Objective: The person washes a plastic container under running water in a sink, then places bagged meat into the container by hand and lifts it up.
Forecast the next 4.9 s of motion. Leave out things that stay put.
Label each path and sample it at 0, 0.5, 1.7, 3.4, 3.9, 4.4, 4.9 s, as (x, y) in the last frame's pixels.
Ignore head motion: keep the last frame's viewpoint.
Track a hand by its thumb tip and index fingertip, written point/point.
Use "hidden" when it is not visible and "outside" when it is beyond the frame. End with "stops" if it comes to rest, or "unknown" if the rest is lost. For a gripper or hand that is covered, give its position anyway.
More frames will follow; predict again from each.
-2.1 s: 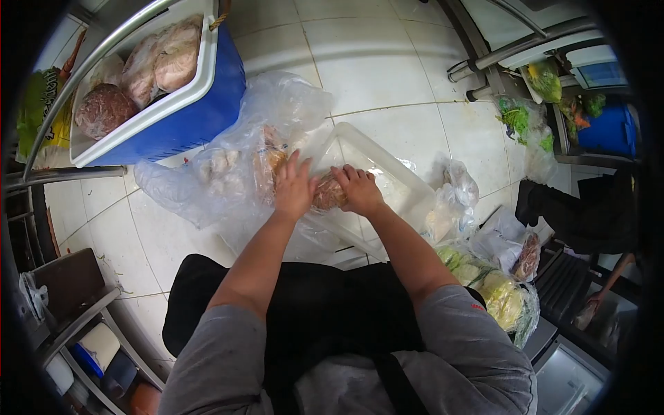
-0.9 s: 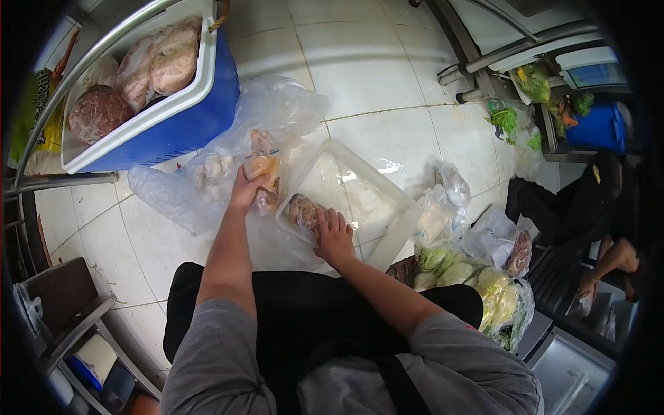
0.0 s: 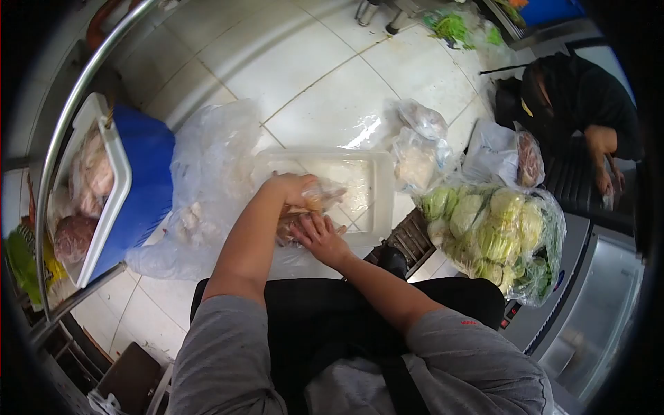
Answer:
bagged brown poultry: (294, 230) (296, 232) (309, 230) stops
left hand: (300, 208)/(314, 178) (310, 228)/(310, 183) (318, 200)/(306, 182) unknown
right hand: (306, 241)/(292, 226) (314, 253)/(301, 223) (554, 154)/(572, 152) unknown

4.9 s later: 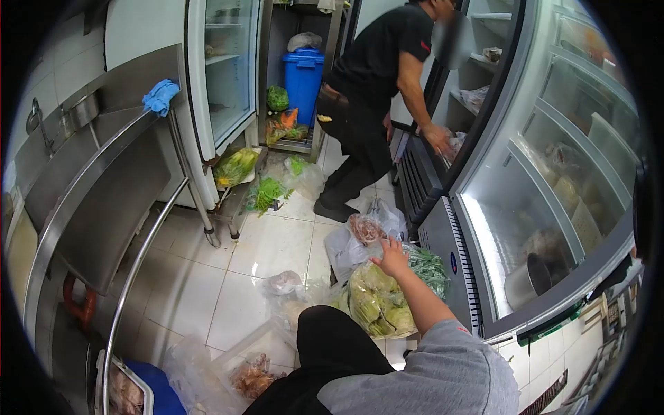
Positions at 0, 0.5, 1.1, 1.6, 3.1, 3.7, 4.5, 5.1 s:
right hand: (371, 260)/(382, 239) (439, 145)/(430, 156) (370, 249)/(378, 229) (374, 256)/(382, 248) (359, 269)/(369, 263) (268, 266)/(264, 245) (446, 91)/(441, 106) (419, 65)/(417, 68)

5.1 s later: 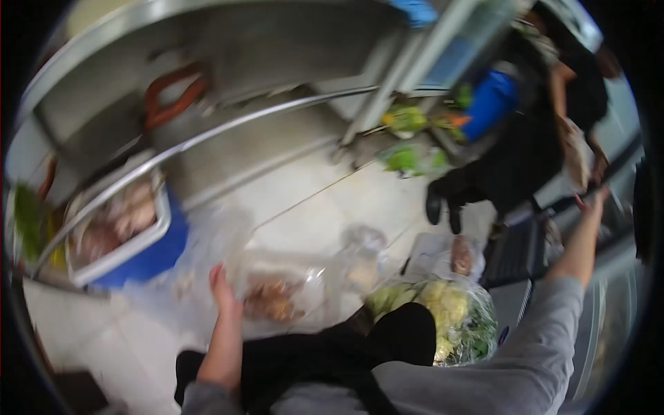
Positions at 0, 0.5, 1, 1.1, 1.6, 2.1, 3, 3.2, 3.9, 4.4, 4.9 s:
bagged orange-brown poultry: (272, 286) (272, 286) (272, 286) (272, 286) (272, 286) (272, 286) (272, 286) (272, 286) (265, 288) (285, 274) (285, 274)
bagged pale poultry: (577, 156) (542, 151) (505, 192) (473, 215) (259, 280) (271, 271) (282, 274) (282, 275) (278, 254) stops
left hand: (223, 270)/(223, 265) (205, 269)/(200, 264) (220, 266)/(216, 260) (230, 260)/(227, 252) (217, 264)/(235, 255) (255, 260)/(249, 259) (275, 289)/(280, 274) (275, 292)/(275, 275) (269, 328)/(282, 302) (226, 295)/(225, 299) (241, 283)/(238, 290)
right hand: (605, 176)/(598, 175) (553, 154)/(542, 150) (507, 209)/(497, 176) (470, 232)/(454, 208) (287, 278)/(279, 267) (296, 266)/(295, 265) (296, 288)/(289, 289) (293, 286)/(299, 284) (272, 317)/(288, 302) (327, 292)/(339, 289) (338, 285)/(341, 285)

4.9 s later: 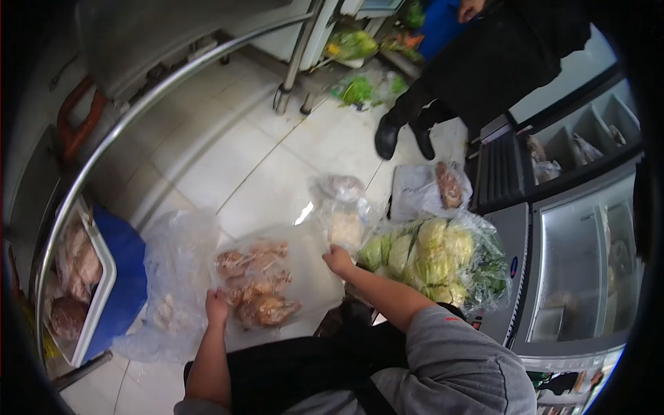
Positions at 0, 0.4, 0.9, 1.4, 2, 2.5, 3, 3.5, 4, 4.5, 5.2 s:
translucent rectangular plastic container: (278, 280) (289, 264) (266, 276) stops
bag of round white pieces: (344, 227) (344, 227) (344, 227) (344, 230) (345, 243) (268, 291) (240, 299) (237, 282) (233, 279) (257, 266) (311, 306)
small clear plastic bag: (363, 226) (363, 226) (363, 226) (364, 218) (371, 228) (376, 250) (343, 271) stops
bag of pinkish frozen meat: (341, 188) (341, 188) (341, 188) (341, 188) (341, 188) (341, 188) (342, 189) (348, 181) (386, 210) (424, 207) (439, 221)
left hand: (219, 288)/(219, 296) (218, 272)/(222, 280) (219, 298)/(216, 302) (221, 282)/(205, 272) (318, 241)/(328, 235) (232, 288)/(246, 279) (202, 304)/(214, 294) (197, 288)/(212, 277) (195, 286)/(210, 274) (225, 270)/(239, 264) (317, 319)/(311, 296)
right hand: (324, 255)/(328, 253) (342, 248)/(346, 245) (335, 244)/(348, 222) (365, 220)/(362, 221) (394, 219)/(389, 218) (369, 238)/(370, 226) (350, 181)/(351, 173) (372, 159)/(363, 159) (394, 183)/(372, 186) (429, 200)/(411, 197) (447, 217)/(432, 210)

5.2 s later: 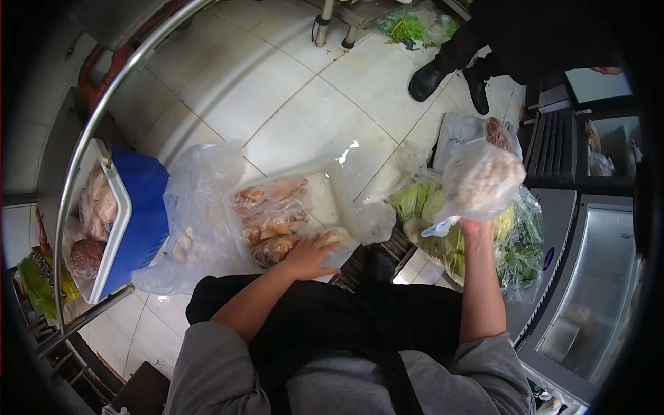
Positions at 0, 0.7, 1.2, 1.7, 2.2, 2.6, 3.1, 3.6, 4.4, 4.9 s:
bag of round white pieces: (330, 249) (316, 223) (316, 223) (316, 223) (320, 228) (322, 237) (312, 242) hidden hidden hidden
bag of pinkish frozen meat: (481, 182) (358, 221) (365, 217) (379, 185) stops
bag of round white pieces: (185, 244) (185, 244) (182, 246) (186, 237) (216, 214) (261, 198) (272, 217) (323, 236) (320, 244) (348, 240)
large translucent plastic bag: (199, 220) (199, 220) (199, 220) (199, 229) (196, 227) (204, 214) (201, 219) (199, 222) (192, 224) (184, 241)
left hand: (332, 265)/(330, 239) (240, 237)/(241, 248) (180, 245)/(173, 248) (178, 245)/(169, 234) (201, 227)/(192, 208) (235, 218)/(241, 203) (231, 253)/(225, 220) (265, 243)/(275, 225) (211, 252)/(205, 237) (249, 221)/(246, 219)
right hand: (492, 180)/(476, 167) (348, 196)/(353, 207) (355, 192)/(356, 199) (377, 185)/(390, 163) (324, 235)/(315, 208) (329, 262)/(315, 242) (278, 229)/(273, 199) (332, 234)/(317, 231) (310, 253)/(309, 228) (350, 220)/(359, 218)

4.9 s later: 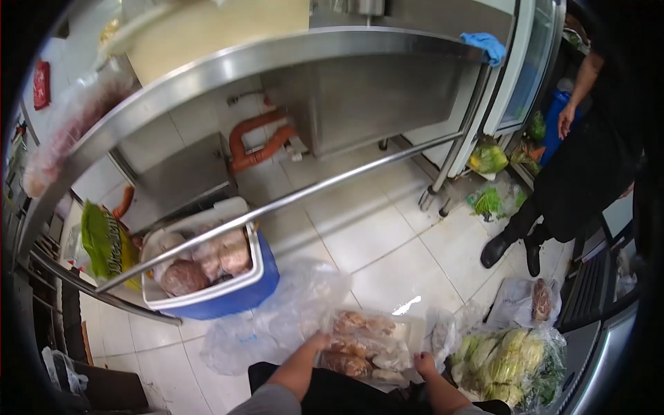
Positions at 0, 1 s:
translucent rectangular plastic container: (370, 348) (408, 373)
left hand: (332, 332)/(327, 330) (313, 381)/(302, 385)
right hand: (414, 353)/(421, 354) (471, 327)/(469, 322)

